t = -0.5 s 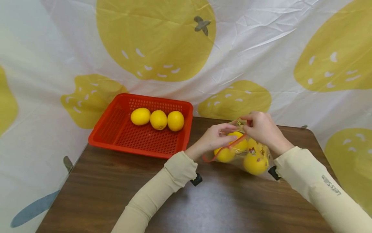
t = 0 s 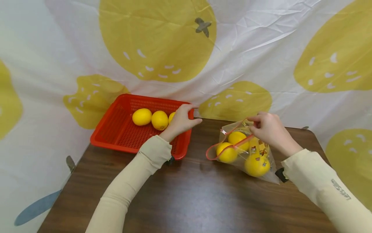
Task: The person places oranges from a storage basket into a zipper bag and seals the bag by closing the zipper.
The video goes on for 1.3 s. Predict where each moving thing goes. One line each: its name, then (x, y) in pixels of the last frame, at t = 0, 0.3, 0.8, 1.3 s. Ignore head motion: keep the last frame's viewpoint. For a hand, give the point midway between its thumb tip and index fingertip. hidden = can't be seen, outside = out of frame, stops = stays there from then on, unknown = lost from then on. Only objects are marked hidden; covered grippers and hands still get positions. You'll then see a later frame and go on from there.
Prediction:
left hand: (201, 114) (186, 110) (184, 112) (185, 117)

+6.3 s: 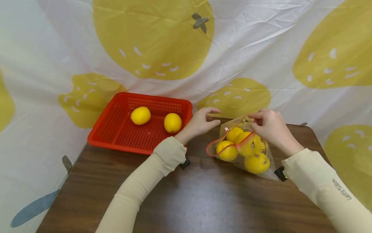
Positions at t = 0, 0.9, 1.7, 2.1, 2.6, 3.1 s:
yellow orange: (173, 123) (173, 123) (175, 122) (175, 122) (171, 121) (175, 116)
left hand: (220, 117) (181, 110) (181, 120) (181, 120) (178, 118) (181, 113)

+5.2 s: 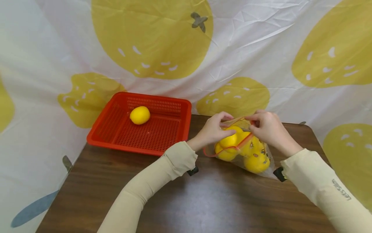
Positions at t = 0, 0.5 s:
left hand: (233, 125) (200, 112)

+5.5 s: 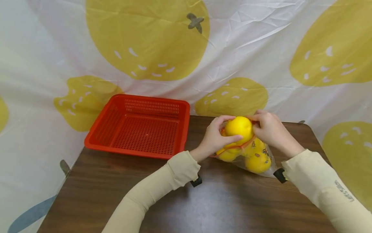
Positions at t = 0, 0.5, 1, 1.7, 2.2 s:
yellow orange: (239, 129) (245, 127) (245, 128) (244, 134) (255, 150)
left hand: (238, 127) (245, 128) (241, 128) (225, 132) (221, 129)
right hand: (248, 120) (253, 118) (251, 119) (253, 123) (266, 124)

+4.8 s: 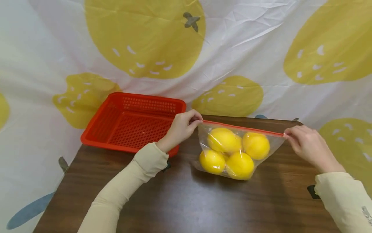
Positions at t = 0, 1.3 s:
clear zipper bag with red seal: (235, 149) (207, 147)
left hand: (205, 121) (233, 103)

